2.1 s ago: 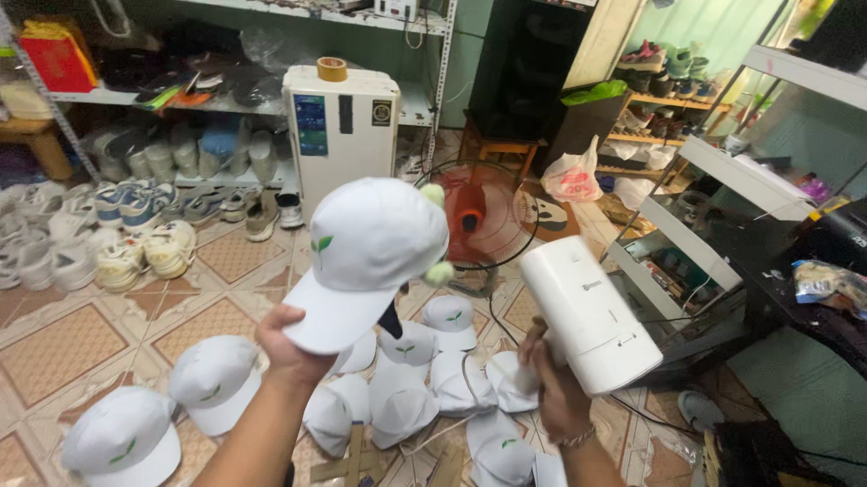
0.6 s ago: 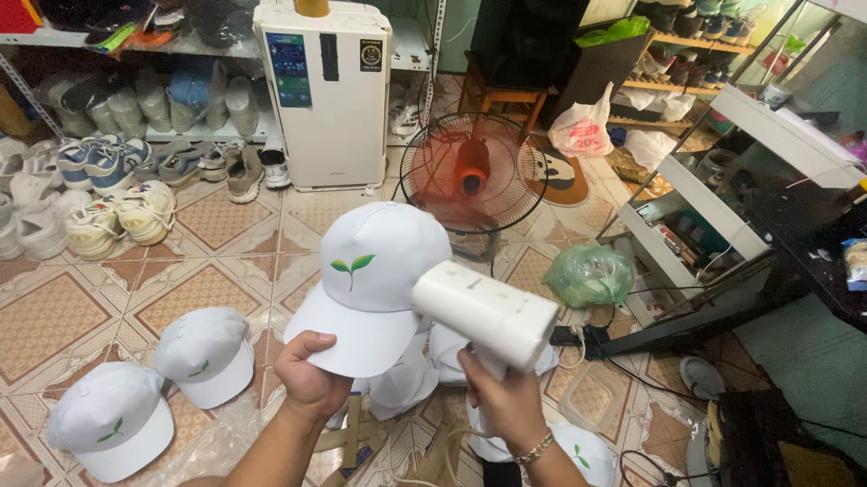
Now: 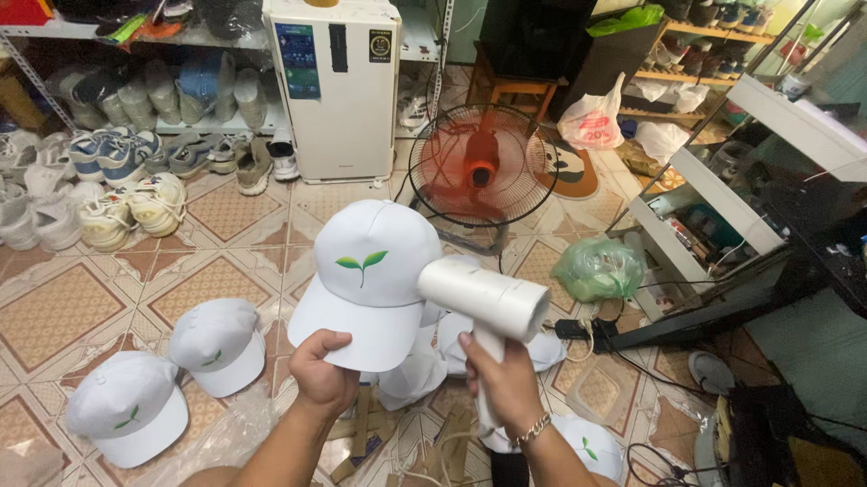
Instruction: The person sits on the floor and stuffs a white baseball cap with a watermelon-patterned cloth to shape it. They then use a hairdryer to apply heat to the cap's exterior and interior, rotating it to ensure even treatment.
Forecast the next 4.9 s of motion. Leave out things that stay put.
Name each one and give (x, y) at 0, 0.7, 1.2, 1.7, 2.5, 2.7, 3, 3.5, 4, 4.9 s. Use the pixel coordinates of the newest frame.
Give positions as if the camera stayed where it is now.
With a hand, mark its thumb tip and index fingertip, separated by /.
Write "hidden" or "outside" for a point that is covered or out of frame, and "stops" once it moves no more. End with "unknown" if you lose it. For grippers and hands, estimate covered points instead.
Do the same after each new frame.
white hairdryer-style steamer: (485, 304) (457, 316) (480, 297) (487, 290) (479, 308) (469, 313) (471, 313) (475, 311) (451, 326) (470, 312)
navy and green stuffing cloth: hidden (301, 272) hidden hidden hidden hidden hidden hidden (299, 289) (302, 294)
left hand: (339, 335)/(355, 303) (349, 336)/(363, 327) (354, 338)/(368, 332) (344, 336)/(358, 320) (332, 339)/(348, 304) (333, 338)/(349, 304) (335, 337)/(353, 311) (356, 344)/(369, 339) (366, 347)/(377, 349) (383, 350)/(383, 333)
right hand: (458, 343)/(466, 348) (442, 352)/(453, 346) (455, 334)/(459, 342) (461, 329)/(462, 337) (460, 350)/(469, 342) (458, 356)/(467, 349) (460, 355)/(470, 349) (452, 352)/(463, 348) (441, 361)/(453, 348) (441, 359)/(451, 355)

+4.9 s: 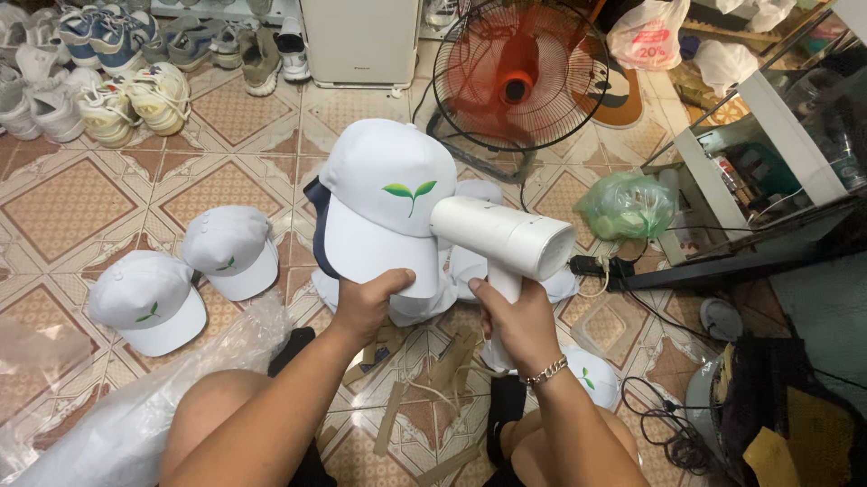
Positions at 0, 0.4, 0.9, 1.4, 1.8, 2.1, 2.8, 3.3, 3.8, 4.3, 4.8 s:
white hairdryer-style steamer: (504, 242) (502, 245) (488, 255) (511, 247) (510, 245) (517, 242) (512, 243) (490, 262) (500, 251) (530, 242) (523, 252)
navy and green stuffing cloth: (320, 210) (323, 189) (317, 208) (330, 191) (329, 195) (333, 190) hidden hidden hidden hidden (344, 176)
left hand: (407, 276)/(407, 258) (404, 277)/(407, 261) (398, 281)/(403, 261) (399, 283)/(407, 269) (397, 282)/(404, 270) (391, 279)/(402, 269) (366, 267)/(380, 243) (356, 265)/(374, 227) (361, 268)/(378, 230) (370, 279)/(389, 253) (373, 288)/(390, 267)
right hand: (468, 290)/(478, 285) (473, 292)/(484, 287) (471, 298)/(481, 288) (484, 298)/(493, 284) (486, 293)/(493, 284) (487, 291)/(496, 281) (484, 295)/(493, 286) (479, 304)/(490, 279) (482, 297)/(491, 281) (501, 292)/(511, 281) (511, 292)/(522, 278)

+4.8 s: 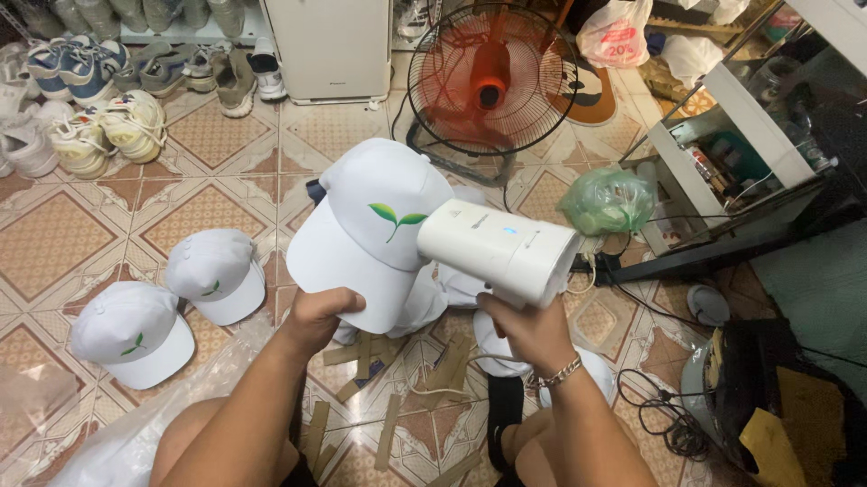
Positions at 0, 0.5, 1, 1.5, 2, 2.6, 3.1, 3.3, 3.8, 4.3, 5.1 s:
white baseball cap with green sprout logo: (370, 230) (382, 232) (383, 237) (395, 249) (396, 264) (394, 243) (409, 247) (409, 229) (415, 242) (422, 255) (429, 280)
white hairdryer-style steamer: (499, 253) (533, 234) (480, 275) (446, 305) (472, 279) (455, 293) (497, 250) (478, 267) (508, 243) (511, 246) (504, 253)
navy and green stuffing cloth: (316, 191) (320, 199) (327, 229) (348, 235) (351, 236) (344, 232) (356, 225) (355, 217) (356, 216) (375, 213) (402, 227)
left hand: (352, 300)/(369, 277) (349, 312)/(368, 284) (371, 298)/(378, 282) (371, 313)/(393, 290) (379, 317)/(393, 296) (374, 309)/(390, 279) (385, 317)/(399, 274) (390, 313)/(397, 272) (391, 316)/(396, 274) (382, 326)/(394, 281) (382, 326)/(398, 293)
right hand: (490, 294)/(500, 279) (503, 292)/(513, 279) (479, 309)/(490, 283) (471, 320)/(486, 309) (479, 315)/(492, 299) (474, 315)/(483, 300) (491, 301)/(498, 286) (488, 305)/(494, 285) (494, 296)/(501, 287) (510, 298)/(517, 277) (515, 302)/(513, 283)

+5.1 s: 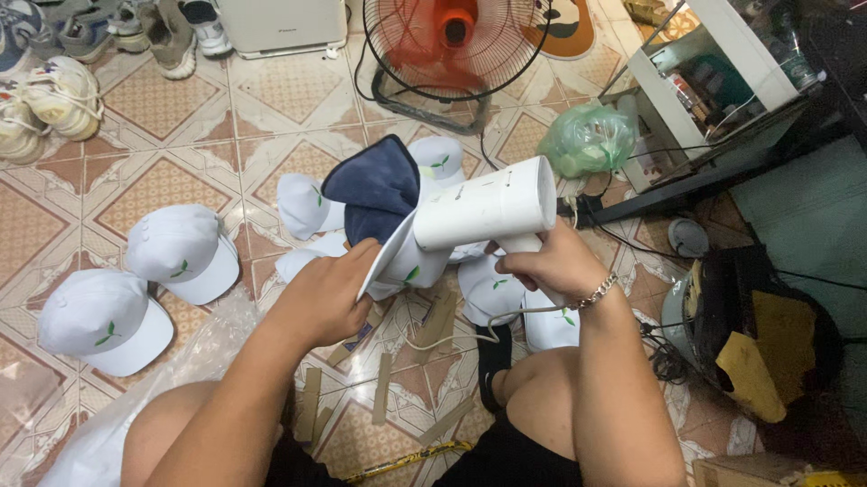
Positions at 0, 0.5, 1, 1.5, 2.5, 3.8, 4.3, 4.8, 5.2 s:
white baseball cap with green sprout logo: (410, 243) (416, 233) (395, 213) (384, 214) (370, 225) (365, 216) (364, 212) (367, 212) (351, 204)
white hairdryer-style steamer: (488, 208) (507, 192) (494, 208) (501, 190) (447, 238) (485, 200) (491, 196) (508, 178) (492, 191)
navy and green stuffing cloth: (375, 189) (371, 182) (343, 169) (330, 184) (324, 200) (301, 196) (307, 176) (319, 158) hidden
left hand: (365, 296)/(378, 261) (365, 295)/(374, 260) (360, 287)/(370, 237) (356, 272)/(364, 225) (358, 277)/(376, 230) (346, 269)/(348, 220) (341, 272)/(350, 218) (333, 269)/(342, 242) (334, 246)/(334, 211)
right hand: (502, 259)/(499, 239) (513, 252)/(511, 236) (505, 258)/(506, 235) (500, 251)/(500, 234) (460, 270)/(476, 258) (492, 251)/(493, 231) (497, 252)/(495, 231) (502, 237)/(501, 218) (485, 243)/(490, 221)

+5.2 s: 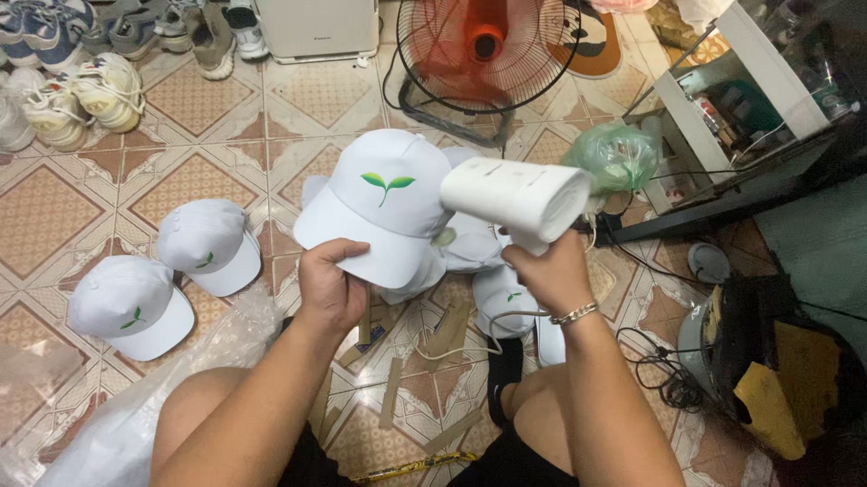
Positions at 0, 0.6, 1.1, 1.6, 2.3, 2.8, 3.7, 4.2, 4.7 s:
white baseball cap with green sprout logo: (378, 206) (366, 208) (366, 202) (363, 193) (350, 186) (350, 190) (369, 191) (361, 189) (362, 185)
white hairdryer-style steamer: (516, 200) (474, 229) (486, 212) (485, 201) (468, 214) (472, 213) (496, 204) (483, 212) (483, 214)
left hand: (359, 244)/(361, 211) (338, 248)/(354, 211) (340, 248)/(355, 213) (352, 257)/(357, 222) (351, 259)/(349, 229) (353, 260)/(353, 234) (369, 260)/(367, 235) (353, 255)/(358, 225) (344, 251)/(353, 215)
right hand: (506, 251)/(511, 230) (480, 264)/(487, 237) (480, 261)/(486, 238) (460, 256)/(469, 248) (447, 267)/(452, 260) (447, 262)/(455, 257) (464, 255)/(470, 251) (459, 262)/(466, 255) (462, 264)/(469, 256)

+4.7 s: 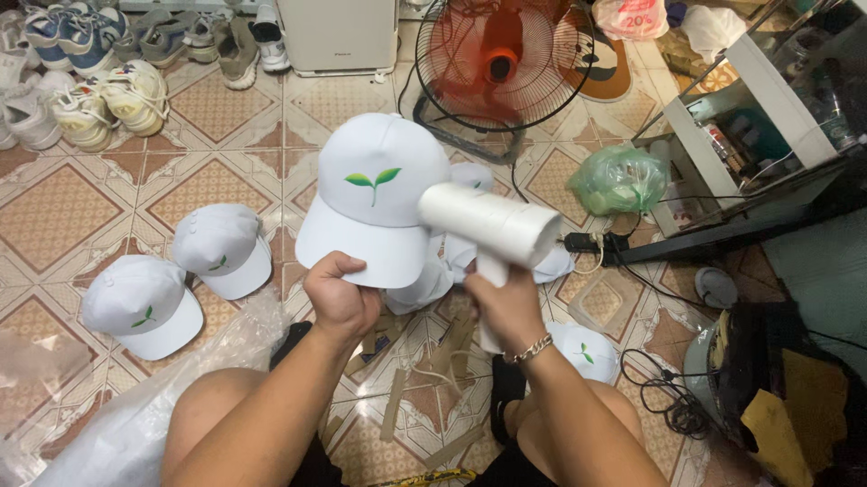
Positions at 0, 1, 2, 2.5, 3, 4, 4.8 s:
white baseball cap with green sprout logo: (374, 198) (447, 198) (399, 192) (390, 193) (389, 185) (391, 194) (396, 199)
white hairdryer-style steamer: (490, 229) (607, 209) (573, 203) (508, 237) (526, 220) (518, 235) (519, 237)
navy and green stuffing cloth: hidden (435, 277) (422, 271) (402, 278) hidden hidden hidden
left hand: (354, 260)/(364, 225) (388, 235)/(409, 212) (374, 234)/(392, 211) (386, 236)/(411, 226) (382, 234)/(412, 223) (387, 242)/(415, 239) (393, 245)/(418, 242)
right hand: (469, 277)/(475, 269) (538, 222)/(547, 228) (523, 222)/(523, 231) (492, 276)/(502, 258) (494, 272)/(504, 259) (502, 278)/(502, 254) (507, 278)/(511, 250)

